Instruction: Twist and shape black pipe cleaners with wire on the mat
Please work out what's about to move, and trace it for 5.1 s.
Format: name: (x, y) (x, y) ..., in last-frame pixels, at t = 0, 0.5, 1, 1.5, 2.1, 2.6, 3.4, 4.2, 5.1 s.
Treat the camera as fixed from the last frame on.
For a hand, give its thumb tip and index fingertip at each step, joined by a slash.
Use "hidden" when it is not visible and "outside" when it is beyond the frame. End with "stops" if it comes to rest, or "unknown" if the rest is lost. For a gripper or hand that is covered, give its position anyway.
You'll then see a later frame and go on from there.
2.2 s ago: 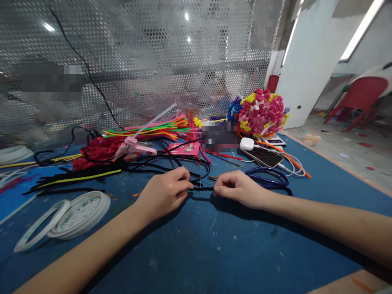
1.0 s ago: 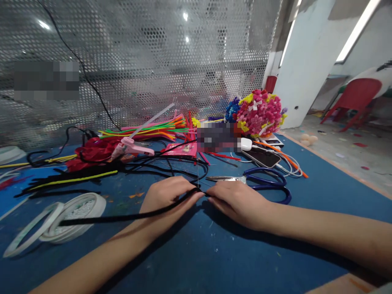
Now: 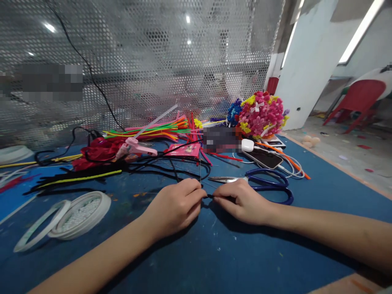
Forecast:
black pipe cleaner with thin wire: (205, 194) (201, 189) (201, 190) (202, 192) (203, 191) (203, 199) (197, 195) (193, 195) (200, 188)
left hand: (198, 200)/(205, 199) (203, 193)/(198, 205) (204, 197)/(208, 194) (203, 196)/(209, 190) (203, 195)/(205, 194) (196, 198)/(200, 200) (201, 198)/(203, 191) (209, 196)/(208, 200) (204, 187)/(197, 200)

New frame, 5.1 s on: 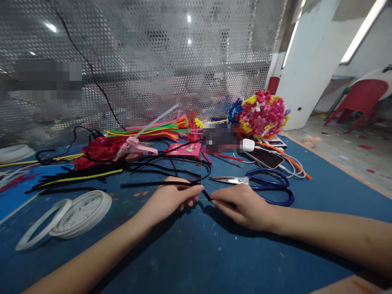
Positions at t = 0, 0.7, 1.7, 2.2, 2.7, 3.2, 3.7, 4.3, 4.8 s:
black pipe cleaner with thin wire: (201, 188) (207, 187) (206, 188) (207, 190) (208, 201) (210, 189) (208, 186) (210, 209) (210, 194)
left hand: (204, 187)/(197, 200) (206, 189)/(207, 185) (209, 193)/(200, 188) (212, 196)/(200, 190) (210, 201)/(214, 201) (209, 196)/(211, 205) (203, 195)/(206, 190) (207, 206)/(207, 216) (203, 203)/(207, 201)
right hand: (215, 203)/(210, 207) (214, 194)/(212, 205) (210, 199)/(213, 211) (215, 204)/(221, 217) (216, 208)/(221, 220) (217, 193)/(222, 207) (223, 191)/(207, 189) (221, 211)/(216, 218) (220, 195)/(213, 201)

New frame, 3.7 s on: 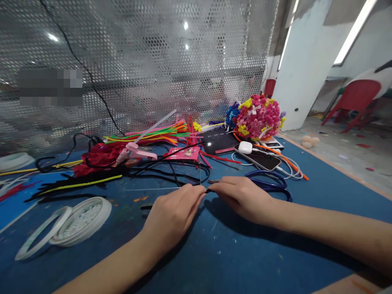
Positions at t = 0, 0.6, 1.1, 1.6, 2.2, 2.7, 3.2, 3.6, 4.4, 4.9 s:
black pipe cleaner with thin wire: (208, 190) (210, 213) (209, 198) (213, 198) (216, 208) (211, 201) (218, 212) (212, 202) (209, 192) (214, 193)
left hand: (202, 199)/(205, 194) (207, 210)/(207, 220) (202, 207)/(206, 205) (215, 203)/(212, 220) (211, 207)/(211, 219) (211, 209)/(209, 224) (217, 215)/(219, 231) (205, 204)/(212, 208) (200, 191)/(206, 194) (214, 204)/(213, 222)
right hand: (223, 195)/(207, 193) (220, 215)/(216, 222) (219, 199)/(212, 204) (217, 198)/(214, 201) (221, 208)/(220, 212) (220, 201)/(214, 203) (222, 217)/(225, 217) (224, 201)/(220, 210) (221, 196)/(218, 201) (219, 183)/(216, 186)

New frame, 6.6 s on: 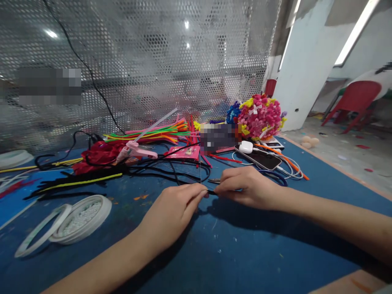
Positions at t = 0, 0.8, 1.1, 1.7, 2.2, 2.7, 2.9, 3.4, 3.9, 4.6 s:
black pipe cleaner with thin wire: (212, 193) (214, 180) (215, 180) (216, 180) (210, 184) (211, 193) (214, 199) (217, 204) (213, 196) (213, 194)
left hand: (206, 195)/(209, 203) (208, 188)/(211, 200) (210, 188)/(212, 201) (211, 190)/(213, 202) (209, 188)/(213, 202) (203, 194)/(206, 201) (214, 202)/(213, 217) (207, 205)/(212, 209) (211, 204)/(216, 215) (213, 199)/(218, 214)

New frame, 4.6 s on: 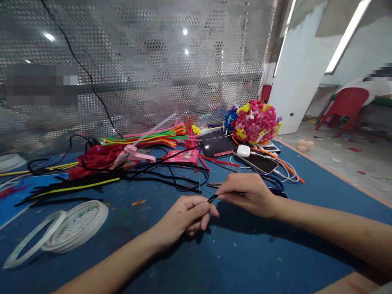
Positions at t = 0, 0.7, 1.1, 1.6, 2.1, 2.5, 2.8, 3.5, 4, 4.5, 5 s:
black pipe cleaner with thin wire: (213, 198) (212, 198) (213, 208) (210, 189) (213, 200) (211, 194) (210, 196) (215, 200) (215, 203) (211, 199) (214, 199)
left hand: (212, 203)/(217, 218) (219, 207)/(224, 220) (212, 208)/(207, 229) (204, 194)/(207, 198) (205, 209)/(208, 205) (210, 201)/(208, 213) (206, 207)/(205, 208) (221, 210)/(224, 226) (208, 204)/(213, 211) (204, 205)/(208, 201) (211, 210)/(215, 213)
right hand: (221, 198)/(217, 199) (220, 194)/(217, 197) (220, 206)/(218, 209) (219, 190)/(222, 194) (220, 198)/(217, 204) (218, 192)/(213, 192) (221, 192)/(214, 197) (219, 194)/(212, 197) (220, 208)/(221, 208) (221, 197)/(216, 201) (221, 191)/(216, 199)

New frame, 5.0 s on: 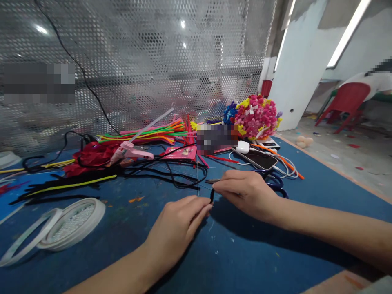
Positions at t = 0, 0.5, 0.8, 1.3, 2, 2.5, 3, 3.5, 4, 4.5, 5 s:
black pipe cleaner with thin wire: (212, 196) (212, 196) (211, 196) (214, 197) (218, 210) (213, 193) (219, 224) (214, 197) (215, 212) (214, 210) (211, 214)
left hand: (209, 207)/(213, 209) (212, 202)/(215, 216) (208, 201)/(211, 207) (213, 203)/(214, 218) (213, 210)/(215, 219) (214, 201)/(216, 215) (216, 216)/(219, 233) (215, 204)/(208, 222) (208, 208)/(211, 214) (215, 204)/(214, 208) (216, 216)/(217, 215)
right hand: (219, 188)/(214, 196) (221, 196)/(216, 198) (223, 193)/(221, 199) (221, 196)/(216, 197) (226, 211)/(225, 214) (225, 193)/(223, 199) (225, 231)/(227, 235) (226, 196)/(227, 206) (223, 212)/(229, 219) (228, 206)/(215, 204) (219, 217)/(217, 220)

